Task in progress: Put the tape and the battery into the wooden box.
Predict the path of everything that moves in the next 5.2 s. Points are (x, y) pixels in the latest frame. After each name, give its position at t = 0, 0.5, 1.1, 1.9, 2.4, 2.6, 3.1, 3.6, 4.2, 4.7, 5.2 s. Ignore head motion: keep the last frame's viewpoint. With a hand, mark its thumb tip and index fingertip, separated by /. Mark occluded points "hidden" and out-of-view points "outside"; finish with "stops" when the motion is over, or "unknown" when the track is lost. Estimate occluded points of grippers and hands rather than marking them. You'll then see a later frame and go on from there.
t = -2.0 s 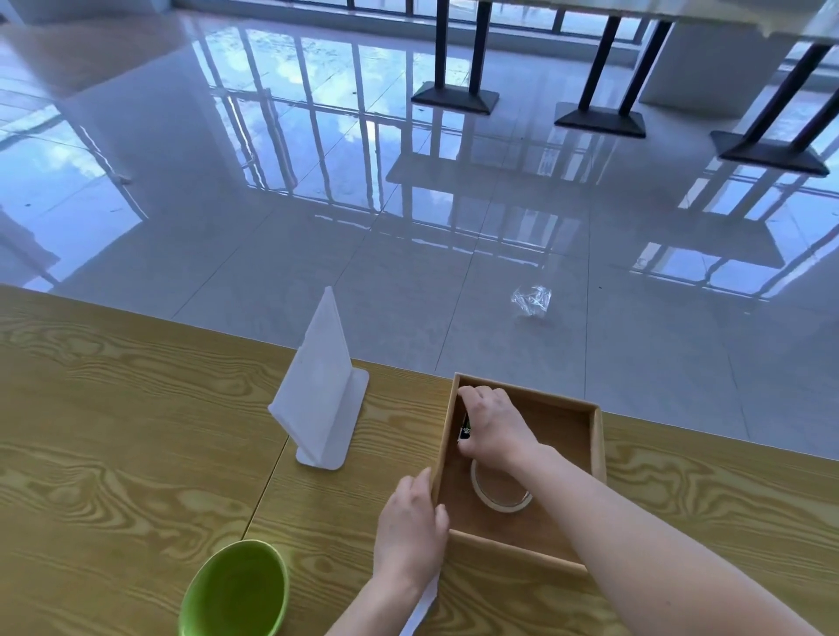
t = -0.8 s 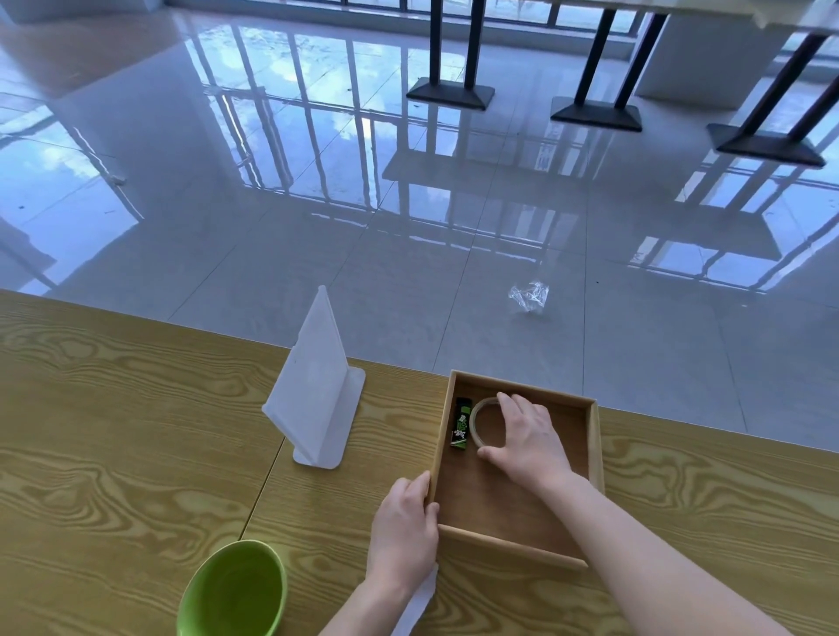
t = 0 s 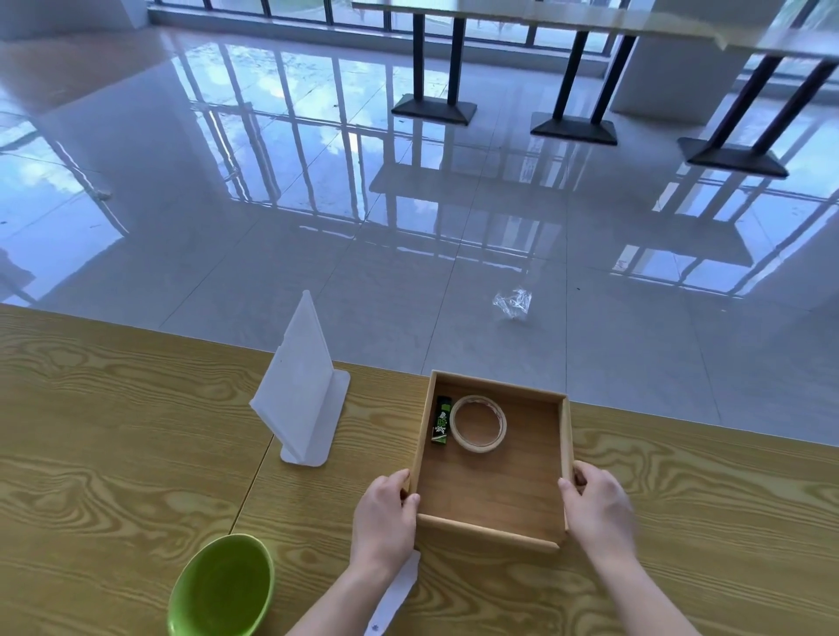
black and green battery: (442, 420) (402, 411) (369, 408) stops
clear tape roll: (477, 424) (437, 413) (404, 410) stops
wooden box: (492, 460) (452, 448) (422, 443) (422, 444) (423, 444) (422, 444) (423, 444) (423, 445) (421, 444) (413, 443) (412, 442)
left hand: (415, 488)/(405, 461) (370, 479)/(361, 460) (326, 469)/(301, 453) (302, 451)/(277, 466) (290, 430)/(287, 448) (298, 434)/(269, 432) (293, 436)/(290, 453) (294, 436)/(286, 443) (327, 481)/(329, 480) (318, 480)/(323, 486) (330, 489)/(313, 465)
right hand: (565, 481)/(571, 468) (522, 474)/(525, 448) (490, 470)/(490, 445) (489, 473)/(492, 446) (488, 472)/(491, 445) (488, 473)/(491, 446) (489, 474)/(489, 450) (489, 474)/(492, 447) (489, 473)/(492, 449) (480, 469)/(485, 444) (481, 471)/(491, 444)

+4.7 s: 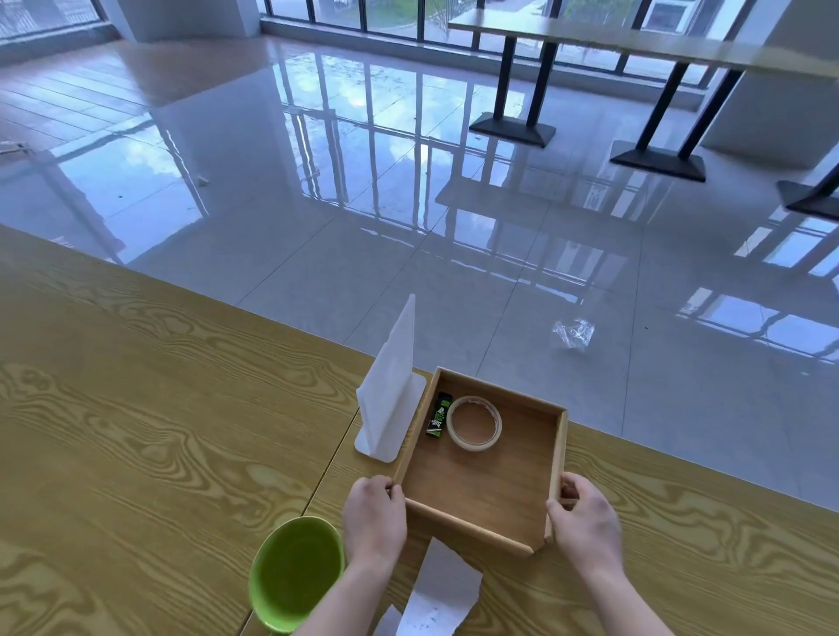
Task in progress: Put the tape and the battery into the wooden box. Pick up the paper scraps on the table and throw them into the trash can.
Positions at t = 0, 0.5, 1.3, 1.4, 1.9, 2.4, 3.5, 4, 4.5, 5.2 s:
white paper scrap with marks: (440, 590) (440, 590) (440, 590) (440, 590) (441, 575) (447, 576) (541, 608) outside outside outside
left hand: (391, 479)/(393, 486) (404, 490)/(389, 464) outside outside outside outside outside outside outside unknown
right hand: (551, 501)/(558, 476) (554, 503)/(566, 477) (490, 615)/(488, 576) outside/(473, 593) outside/(411, 625) outside outside outside outside unknown

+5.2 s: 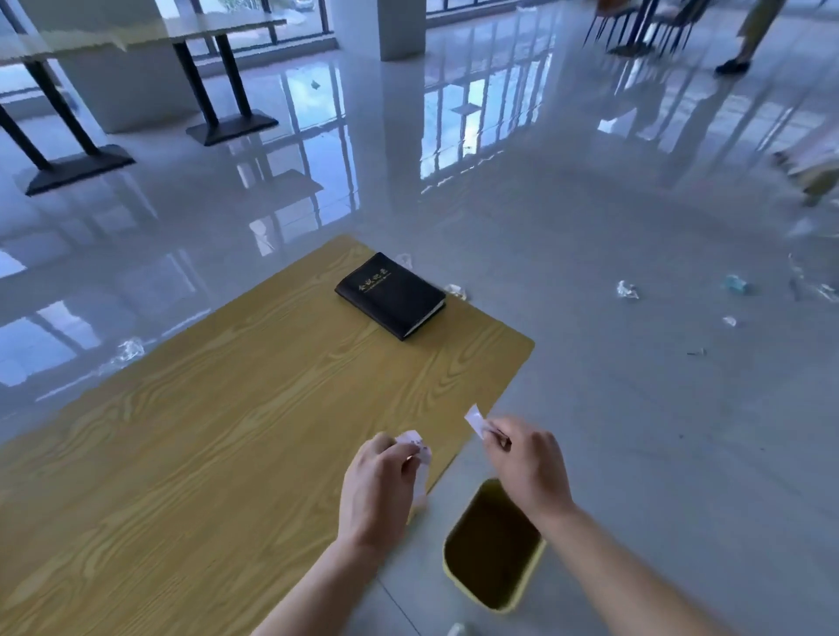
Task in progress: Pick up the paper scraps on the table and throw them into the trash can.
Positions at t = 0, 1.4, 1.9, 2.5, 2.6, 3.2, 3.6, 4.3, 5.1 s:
white paper scrap with marks: (477, 421) (502, 556) (485, 544) stops
printed receipt scrap: (416, 460) (487, 533) hidden hidden hidden hidden hidden hidden hidden
left hand: (415, 458)/(422, 458) (483, 541)/(485, 531) (491, 521)/(492, 514) (494, 493)/(496, 477) (473, 483)/(477, 463) (218, 558)/(210, 525) outside outside outside
right hand: (492, 432)/(499, 447) (506, 548)/(510, 538) (519, 533)/(519, 520) (517, 492)/(525, 473) (507, 481)/(514, 457) (290, 498)/(293, 460) outside outside outside

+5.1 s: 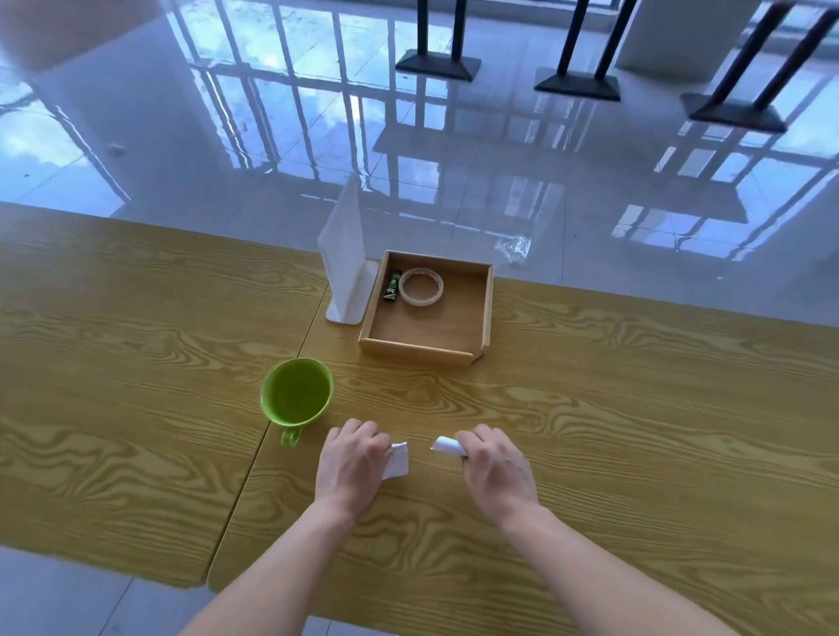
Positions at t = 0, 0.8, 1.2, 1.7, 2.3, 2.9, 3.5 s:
creased white paper scrap: (395, 460) (555, 486) (732, 583) outside outside outside outside
lined white paper scrap: (448, 446) (597, 489) (763, 591) outside outside outside outside
left hand: (384, 456)/(376, 466) (550, 468)/(532, 479) (710, 557)/(695, 568) outside outside outside outside
right hand: (476, 453)/(466, 456) (635, 519)/(624, 503) outside/(820, 627) outside outside outside outside

